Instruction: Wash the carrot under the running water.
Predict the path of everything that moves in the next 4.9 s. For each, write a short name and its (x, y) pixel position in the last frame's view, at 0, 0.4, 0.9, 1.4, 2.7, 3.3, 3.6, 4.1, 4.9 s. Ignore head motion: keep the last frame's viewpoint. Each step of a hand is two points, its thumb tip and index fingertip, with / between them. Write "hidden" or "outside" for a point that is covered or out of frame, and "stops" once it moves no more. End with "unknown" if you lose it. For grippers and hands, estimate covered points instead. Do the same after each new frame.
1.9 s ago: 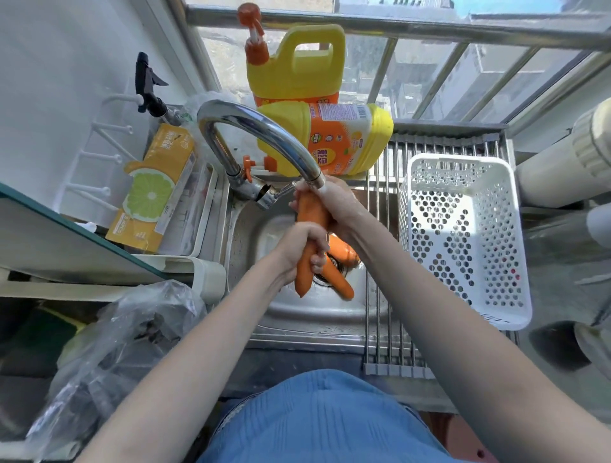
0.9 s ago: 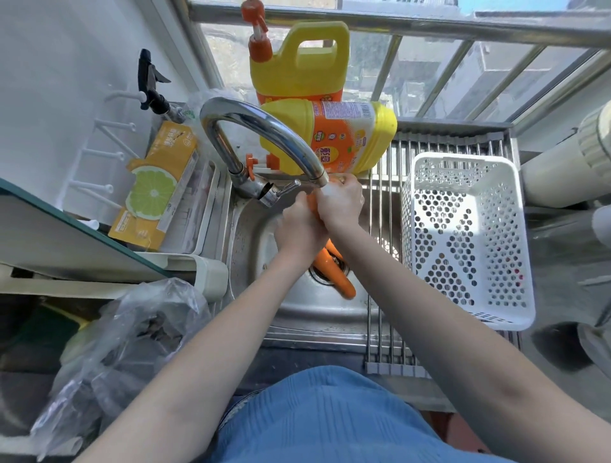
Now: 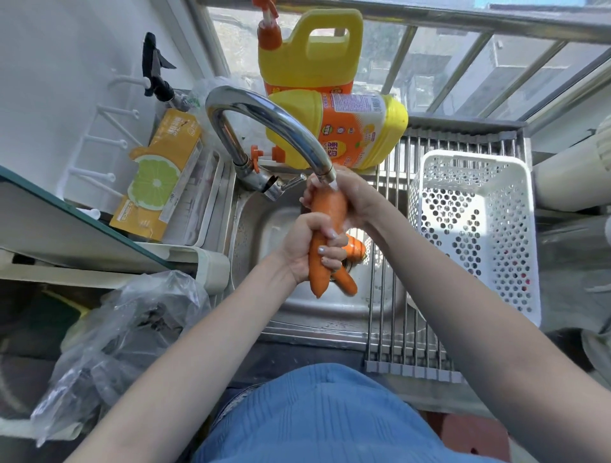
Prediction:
smooth orange carrot: (325, 237) (319, 237) (313, 210) (318, 243) (316, 233) (312, 240) (311, 240) (323, 238) (323, 238)
left hand: (344, 242)/(339, 232) (339, 247)/(332, 241) (317, 213)/(309, 204) (340, 254)/(339, 244) (330, 252)/(328, 245) (327, 257)/(321, 252) (325, 256)/(326, 247) (325, 194)/(354, 232) (312, 193)/(351, 232)
right hand: (307, 188)/(308, 185) (309, 188)/(312, 188) (306, 185)/(323, 181) (297, 197)/(302, 195) (326, 192)/(319, 186) (329, 197)/(321, 197) (345, 187)/(320, 204) (334, 190)/(329, 191) (333, 204)/(328, 181)

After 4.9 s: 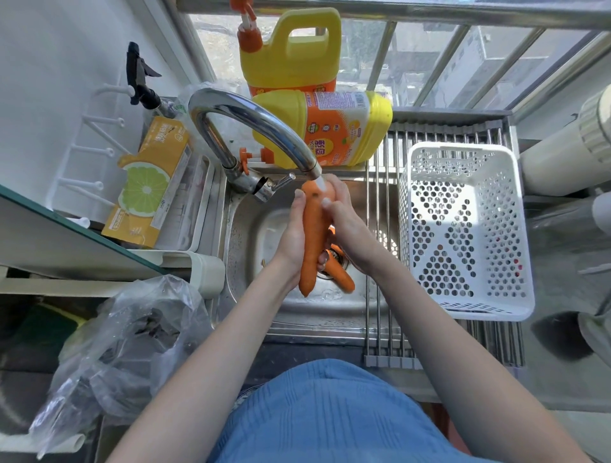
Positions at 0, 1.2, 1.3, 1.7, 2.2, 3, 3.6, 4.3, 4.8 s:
smooth orange carrot: (314, 235) (320, 225) (321, 225) (318, 226) (317, 227) (316, 227) (310, 226) (315, 228) (316, 232)
left hand: (301, 190)/(342, 227) (312, 194)/(329, 232) (314, 194)/(328, 235) (309, 194)/(325, 236) (307, 197)/(323, 235) (303, 198)/(320, 232) (303, 195)/(316, 221) (325, 245)/(306, 230) (330, 255)/(321, 254)
right hand: (322, 201)/(316, 179) (324, 213)/(322, 198) (327, 226)/(316, 206) (324, 206)/(319, 190) (324, 206)/(318, 190) (323, 209)/(315, 190) (336, 211)/(332, 200) (297, 195)/(312, 191) (318, 176)/(314, 184)

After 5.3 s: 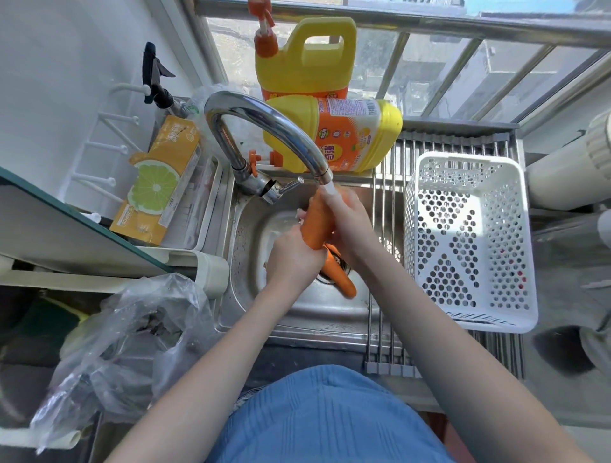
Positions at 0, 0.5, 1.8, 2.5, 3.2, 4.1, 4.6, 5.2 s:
smooth orange carrot: (316, 229) (312, 227) (321, 232) (315, 228) (327, 223) (318, 221) (316, 245) (324, 226)
left hand: (317, 244)/(315, 241) (312, 241)/(298, 230) (335, 251)/(326, 237) (317, 254)/(318, 257) (333, 203)/(356, 247) (313, 218)/(309, 218) (337, 231)/(334, 241) (321, 211)/(324, 216)
right hand: (323, 182)/(318, 197) (357, 174)/(320, 194) (344, 178)/(328, 194) (342, 170)/(319, 183) (331, 157)/(310, 171) (319, 182)/(322, 192) (325, 183)/(307, 195) (324, 205)/(329, 191)

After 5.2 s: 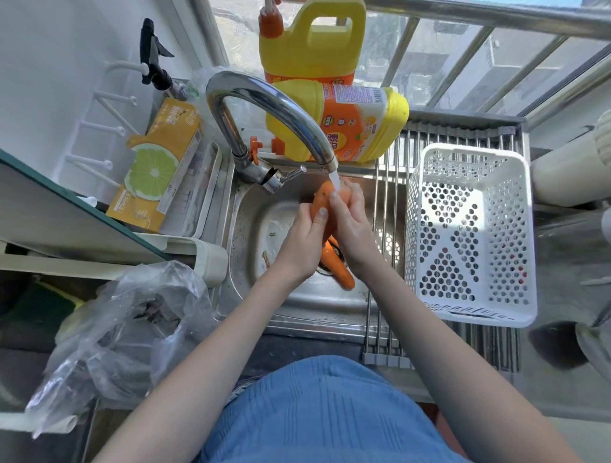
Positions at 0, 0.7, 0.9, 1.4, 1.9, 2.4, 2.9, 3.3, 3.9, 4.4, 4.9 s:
smooth orange carrot: (326, 216) (325, 227) (326, 226) (325, 220) (314, 227) (330, 215) (332, 221) (340, 211) (323, 224) (319, 226) (318, 229)
left hand: (323, 201)/(326, 206) (327, 207)/(325, 202) (329, 205)/(326, 199) (331, 236)/(320, 210) (307, 198)/(329, 214) (335, 217)/(337, 193) (335, 224)/(340, 205) (334, 210)/(345, 194) (312, 213)/(325, 208) (308, 202)/(332, 232) (312, 209)/(334, 246)
right hand: (327, 194)/(332, 180) (328, 181)/(333, 174) (330, 179)/(338, 175) (324, 175)/(333, 188) (325, 191)/(317, 187) (323, 184)/(334, 167) (358, 157)/(337, 176) (336, 230)/(347, 170) (354, 186)/(344, 190) (314, 189)/(327, 187) (327, 169)/(320, 184)

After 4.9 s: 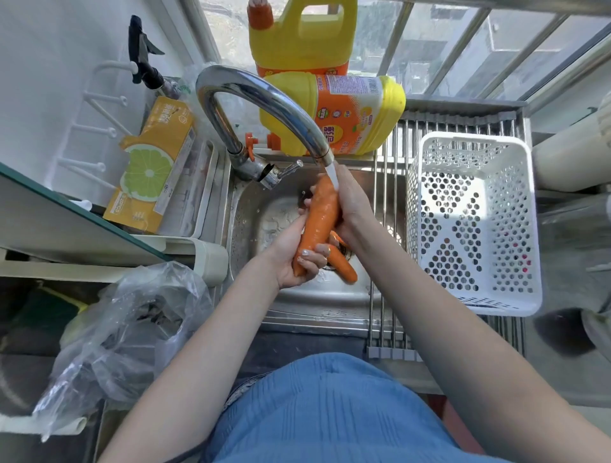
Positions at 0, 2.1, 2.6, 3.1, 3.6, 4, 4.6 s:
smooth orange carrot: (317, 224) (318, 267) (337, 282) stops
orange carrot with dark blemishes: (335, 238) (317, 220) (331, 230) (321, 247) (318, 238) (319, 233) (324, 234)
left hand: (310, 204)/(333, 240) (297, 253)/(298, 257) (339, 267)/(337, 238) (332, 248)/(339, 263) (338, 255)/(333, 254) (342, 256)/(338, 258) (341, 262)/(349, 255)
right hand: (324, 163)/(317, 178) (325, 235)/(333, 230) (325, 244)/(319, 243) (341, 166)/(331, 198) (315, 174)/(320, 186) (349, 160)/(299, 173) (308, 171)/(318, 193)

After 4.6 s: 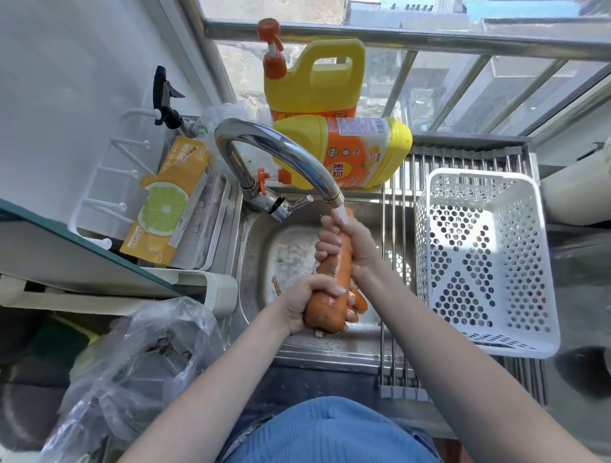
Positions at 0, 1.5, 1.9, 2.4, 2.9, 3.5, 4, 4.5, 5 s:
orange carrot with dark blemishes: (334, 274) (327, 271) (326, 276) (333, 289) (321, 264) (326, 274) (322, 265) (330, 264) (337, 256)
left hand: (351, 299)/(359, 291) (346, 299)/(340, 290) (342, 302)/(336, 291) (346, 322)/(361, 303) (342, 288)/(333, 274) (343, 299)/(340, 286) (340, 293)/(336, 283) (352, 285)/(345, 278) (361, 261)/(355, 265)
right hand: (318, 207)/(327, 229) (335, 197)/(313, 217) (341, 206)/(319, 225) (311, 199)/(315, 227) (339, 194)/(320, 211) (331, 208)/(327, 230) (319, 225)/(312, 226) (309, 206)/(318, 216) (326, 198)/(326, 208)

